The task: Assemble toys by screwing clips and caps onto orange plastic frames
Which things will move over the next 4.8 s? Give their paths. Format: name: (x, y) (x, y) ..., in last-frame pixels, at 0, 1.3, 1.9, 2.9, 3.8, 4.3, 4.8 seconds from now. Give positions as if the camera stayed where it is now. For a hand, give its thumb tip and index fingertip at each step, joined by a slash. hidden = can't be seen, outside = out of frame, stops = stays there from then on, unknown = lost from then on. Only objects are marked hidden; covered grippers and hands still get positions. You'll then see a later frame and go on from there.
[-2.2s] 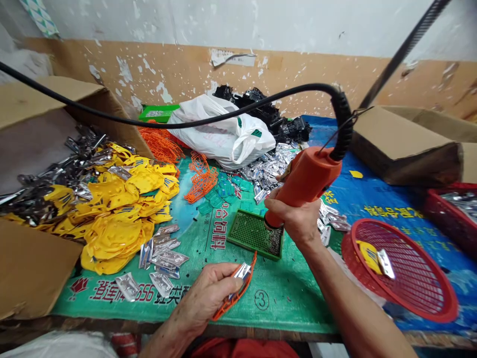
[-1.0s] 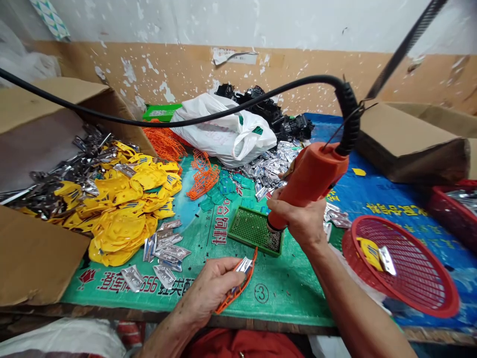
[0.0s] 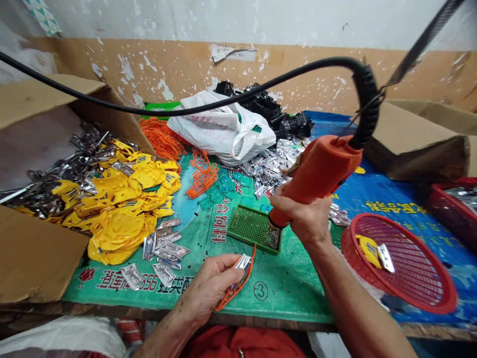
orange electric screwdriver: (316, 179) (337, 208) (355, 215) (346, 217) (306, 171) stops
orange plastic frame with silver clip: (238, 278) (235, 288) (236, 290) (234, 290) (228, 233) (222, 251) (238, 314)
left hand: (251, 272)/(256, 270) (255, 281)/(261, 280) (254, 278)/(259, 285) (253, 279)/(255, 282) (222, 259)/(237, 248) (216, 272)/(237, 266) (222, 348)/(232, 343)
right hand: (270, 196)/(280, 199) (259, 241)/(270, 232) (267, 246)/(276, 221) (255, 249)/(271, 204) (297, 220)/(301, 213) (289, 209)/(290, 201) (288, 195)/(287, 186)

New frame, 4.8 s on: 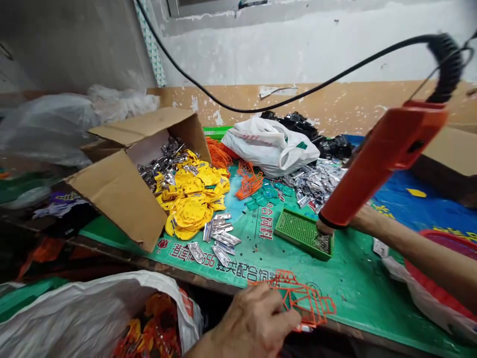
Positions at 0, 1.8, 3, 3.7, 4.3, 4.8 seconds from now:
orange plastic frame with silver clip: (298, 298) (235, 255) (263, 276) (299, 268) (273, 264) (305, 254)
silver metal clip: hidden (334, 285) (334, 285) (334, 285) (326, 275) (330, 275)
left hand: (285, 325)/(294, 325) (229, 248)/(228, 238) (255, 264)/(255, 253) (294, 265)/(289, 260) (277, 259)/(271, 267) (306, 248)/(301, 255)

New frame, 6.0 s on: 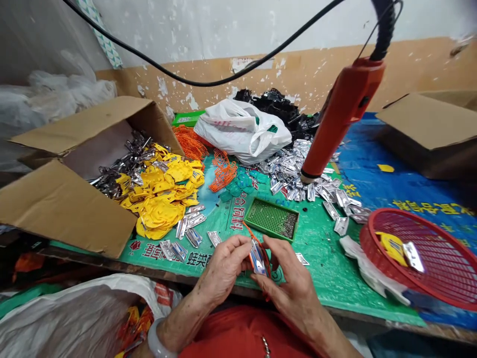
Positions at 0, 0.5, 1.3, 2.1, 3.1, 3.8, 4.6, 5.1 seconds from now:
orange electric screwdriver: (339, 121) (339, 121) (339, 121) (339, 121) (339, 121) (308, 155) (321, 165) (324, 166)
orange plastic frame with silver clip: (259, 259) (259, 257) (262, 263) (269, 261) (264, 263) (260, 251) stops
left hand: (255, 242)/(257, 250) (256, 242)/(259, 252) (266, 250)/(275, 262) (260, 249)/(259, 277) (255, 261)/(257, 276) (252, 251)/(255, 265) (255, 249)/(263, 251) (256, 249)/(265, 252)
right hand: (258, 270)/(261, 239) (260, 275)/(261, 240) (251, 274)/(270, 244) (254, 268)/(277, 252) (314, 200)/(336, 173) (272, 172)/(280, 161) (278, 180)/(287, 172) (283, 182)/(292, 178)

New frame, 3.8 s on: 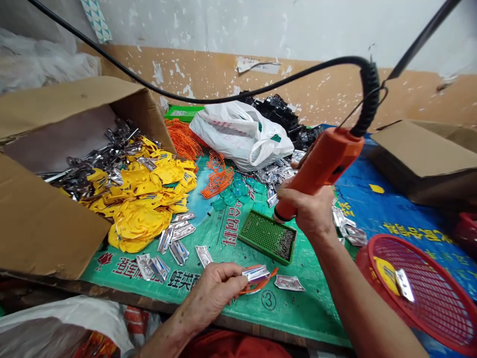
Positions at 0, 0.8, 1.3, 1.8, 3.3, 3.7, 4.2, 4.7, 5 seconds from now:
orange electric screwdriver: (319, 174) (332, 187) (335, 189) (341, 188) (367, 197) (357, 243) (354, 239) (358, 249) (363, 248)
orange plastic frame with silver clip: (257, 278) (256, 279) (259, 280) (259, 279) (259, 277) (255, 277) (255, 278) (257, 269) (257, 270)
left hand: (249, 278)/(251, 295) (251, 275)/(259, 275) (253, 275)/(261, 277) (253, 275)/(260, 275) (257, 274)/(265, 271) (255, 277)/(266, 273) (255, 278)/(266, 272) (258, 281)/(271, 277) (259, 287)/(272, 280)
right hand: (279, 189)/(288, 177) (284, 198)/(293, 189) (289, 201)/(299, 197) (291, 201)/(302, 191) (304, 209)/(322, 190) (312, 255)/(320, 203) (307, 254)/(314, 205) (312, 259)/(319, 205) (309, 267)/(316, 209)

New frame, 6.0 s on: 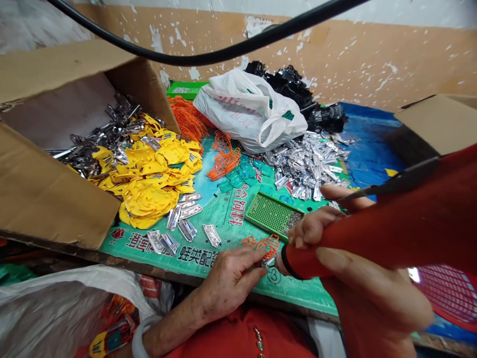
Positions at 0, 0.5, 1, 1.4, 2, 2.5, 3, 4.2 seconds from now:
orange electric screwdriver: (395, 221) (410, 224) (425, 229) (436, 227) (468, 190) (454, 189) (460, 194) (451, 197)
orange plastic frame with silver clip: (264, 249) (264, 251) (268, 268) (267, 267) (268, 268) (265, 266) (271, 272) (269, 269)
left hand: (267, 270)/(276, 270) (268, 275)/(278, 272) (275, 270)/(283, 271) (271, 267)/(276, 257) (268, 256)/(278, 263) (268, 253)/(276, 258) (265, 252)/(266, 269) (260, 248)/(266, 249)
right hand: (319, 243)/(331, 190) (318, 246)/(334, 190) (322, 248)/(339, 191) (322, 247)/(344, 190) (320, 224)/(332, 206) (312, 225)/(322, 222) (329, 227)/(346, 177) (335, 224)/(357, 179)

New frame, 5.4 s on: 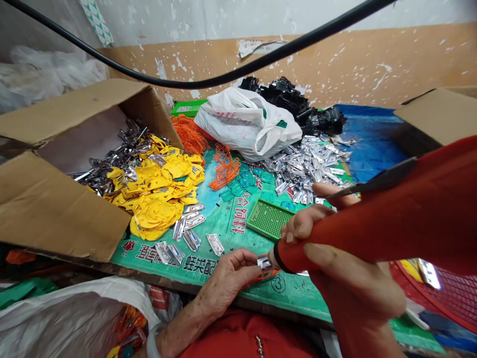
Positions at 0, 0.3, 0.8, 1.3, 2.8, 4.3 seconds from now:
orange electric screwdriver: (388, 217) (387, 218) (388, 221) (386, 221) (392, 171) (335, 150)
orange plastic frame with silver clip: (265, 267) (265, 268) (265, 270) (262, 274) (269, 264) (250, 273)
left hand: (266, 268)/(263, 267) (266, 269)/(268, 266) (268, 269)/(274, 266) (264, 272)/(270, 267) (258, 271)/(258, 268) (256, 287)/(257, 247)
right hand: (301, 241)/(320, 187) (301, 240)/(319, 189) (293, 248)/(303, 206) (284, 252)/(296, 213) (317, 195)/(327, 188) (252, 285)/(255, 293)

